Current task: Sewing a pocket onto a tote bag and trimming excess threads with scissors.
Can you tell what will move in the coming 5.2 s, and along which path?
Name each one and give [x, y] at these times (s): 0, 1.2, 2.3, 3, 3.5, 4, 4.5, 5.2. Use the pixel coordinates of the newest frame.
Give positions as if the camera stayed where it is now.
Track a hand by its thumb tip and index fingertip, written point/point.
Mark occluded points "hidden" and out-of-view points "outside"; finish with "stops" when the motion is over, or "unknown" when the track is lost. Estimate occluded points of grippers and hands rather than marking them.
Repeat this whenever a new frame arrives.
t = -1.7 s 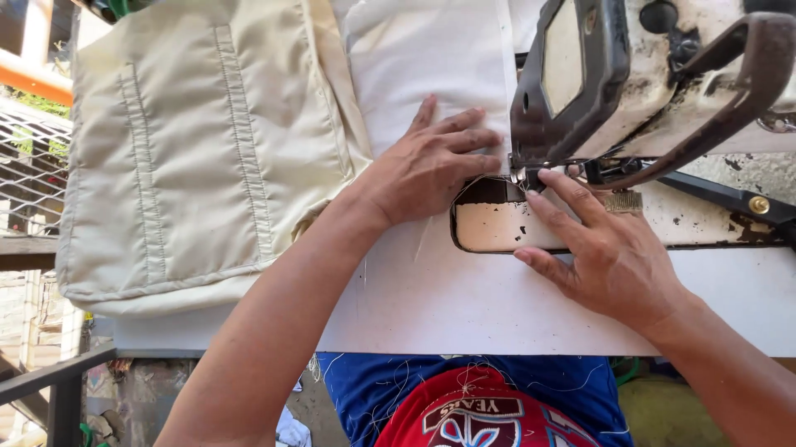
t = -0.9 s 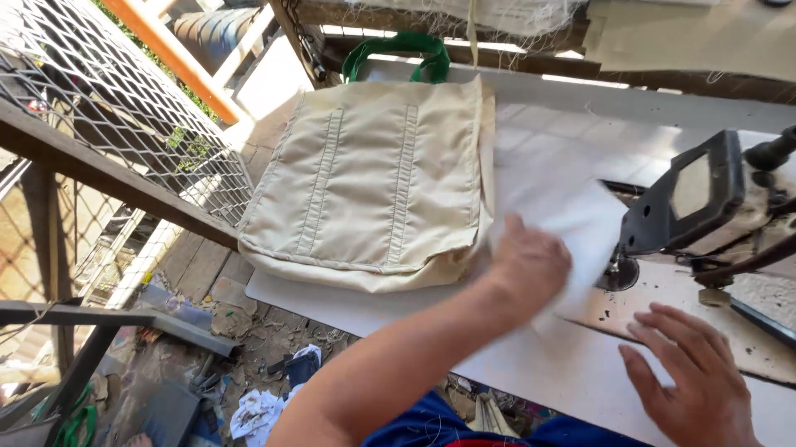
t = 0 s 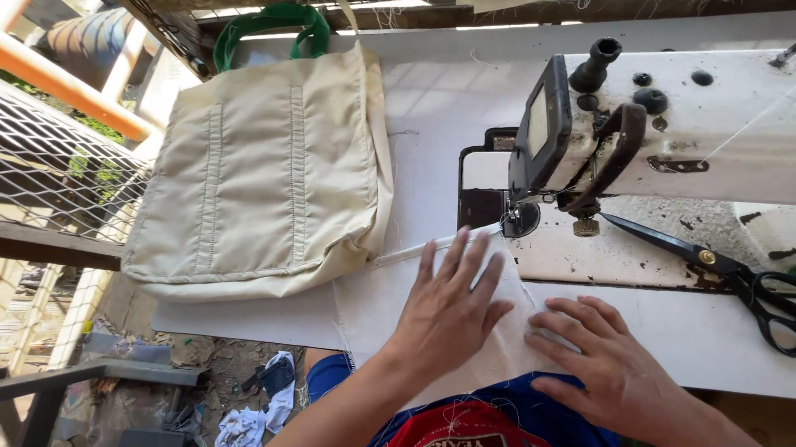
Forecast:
white fabric pocket piece: [435, 317] [439, 279] [438, 288] [444, 288] [443, 289] [446, 288] stops
left hand: [510, 302]/[500, 255] [505, 257]/[480, 196] [476, 349]/[512, 314] [505, 326]/[508, 309] [501, 327]/[507, 314] [498, 333]/[511, 335] [519, 326]/[502, 330] [502, 339]/[539, 317]
right hand: [533, 382]/[522, 337] [555, 320]/[535, 284] [543, 300]/[549, 296] [558, 307]/[538, 297] [556, 305]/[551, 293] [565, 310]/[559, 310] [555, 312]/[573, 314] [541, 305]/[596, 244]

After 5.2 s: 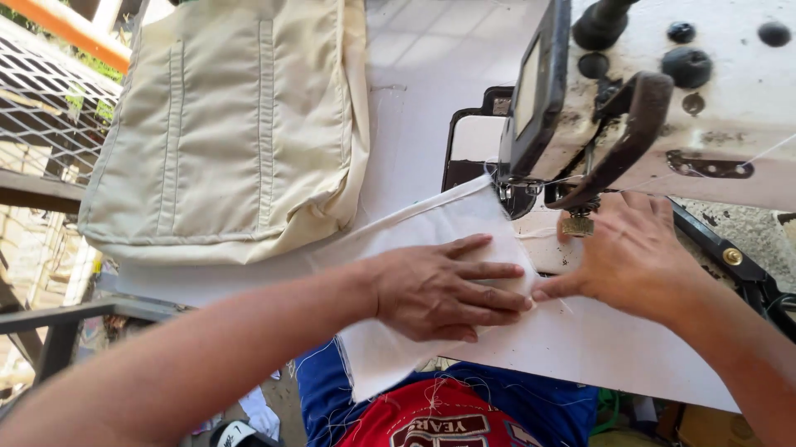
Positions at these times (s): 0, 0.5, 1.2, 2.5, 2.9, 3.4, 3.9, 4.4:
white fabric pocket piece: [423, 283] [424, 298] [435, 284] [401, 264] [403, 264] [405, 267] [412, 263] [417, 276]
left hand: [475, 339]/[521, 317] [499, 280]/[507, 232] [502, 274]/[504, 226] [432, 362]/[427, 372] [439, 369]/[427, 357] [437, 371]/[429, 367] [432, 361]/[427, 377] [452, 302]/[454, 297]
right hand: [528, 300]/[602, 235] [546, 218]/[539, 207] [511, 263]/[509, 215] [476, 334]/[451, 329] [456, 339]/[446, 338] [447, 351]/[450, 348] [445, 346]/[443, 328] [469, 372]/[466, 363]

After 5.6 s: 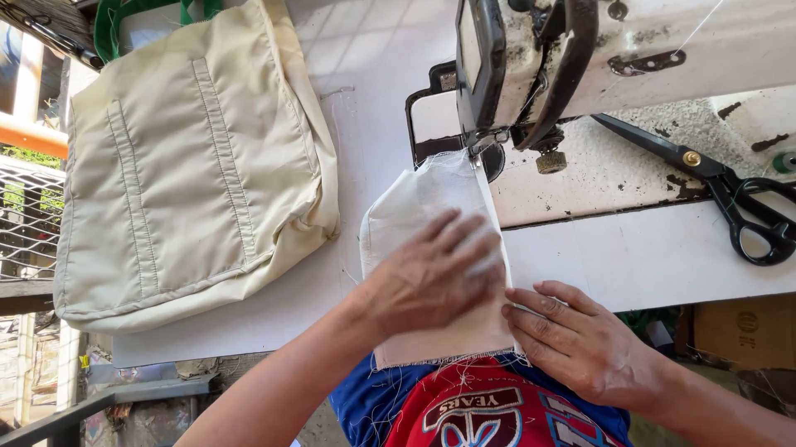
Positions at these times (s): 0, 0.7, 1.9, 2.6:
white fabric pocket piece: [435, 261] [438, 258] [421, 162] [422, 188]
left hand: [497, 295]/[497, 267] [481, 286]/[497, 251] [460, 213]/[487, 195] [455, 254]/[485, 235]
right hand: [532, 345]/[506, 323] [535, 349]/[508, 328] [496, 252]/[480, 235] [485, 296]/[489, 234]

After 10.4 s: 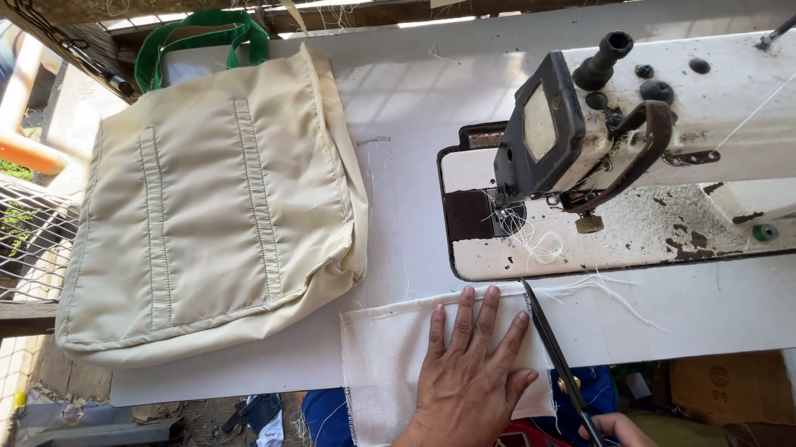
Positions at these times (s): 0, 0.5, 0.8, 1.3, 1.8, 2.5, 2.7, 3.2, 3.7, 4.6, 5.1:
white fabric pocket piece: [442, 370] [413, 337] [428, 337] [462, 308] [477, 321] [468, 332] [470, 338] [483, 332] [491, 301] [499, 290] [470, 345]
cream tote bag with green handles: [214, 209] [214, 209] [214, 209] [214, 209] [214, 209] [217, 226] [223, 226] [215, 240] [224, 269] [231, 282] [235, 270]
black tailor scissors: hidden [701, 290] hidden hidden hidden [696, 202] [696, 202] hidden hidden hidden hidden
left hand: [536, 371]/[527, 313] [496, 321]/[471, 266] [531, 350]/[490, 281] [379, 284]/[358, 255] [421, 332]/[414, 310] [367, 205]/[343, 206] [363, 198]/[346, 207] [332, 225]/[337, 215] [350, 255]/[370, 248] [339, 315]/[338, 247] [360, 364]/[350, 335]

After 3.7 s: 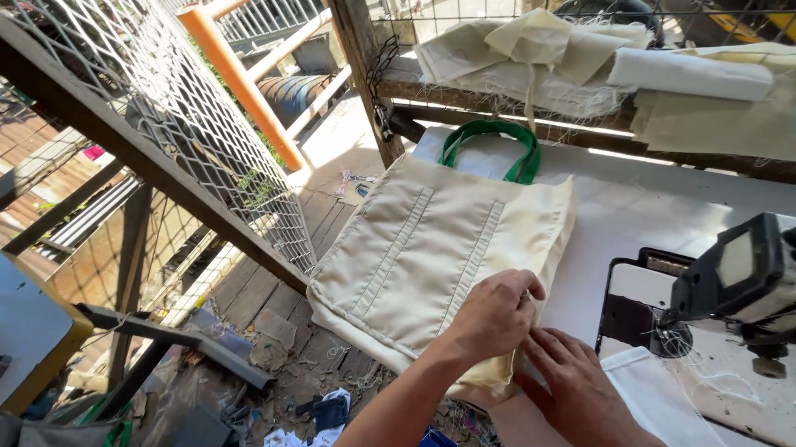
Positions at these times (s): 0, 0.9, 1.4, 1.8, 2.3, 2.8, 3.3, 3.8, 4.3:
white fabric pocket piece: [622, 404] [630, 405] [594, 420] [598, 409] [590, 401] [532, 341] [575, 378] [620, 386] [567, 338]
left hand: [524, 295]/[538, 298] [502, 330]/[516, 286] [498, 376]/[495, 354] [518, 418]/[522, 400] outside/[528, 444] [544, 286]/[542, 286] [517, 339]/[514, 318] [548, 399]/[519, 390] [484, 318]/[508, 308]
right hand: [519, 379]/[518, 334] [554, 393]/[550, 357] [579, 354]/[563, 353] [574, 326]/[569, 316] [637, 348]/[629, 353] outside/[592, 413] [578, 322]/[577, 326] [650, 350]/[629, 315] [553, 403]/[545, 388]

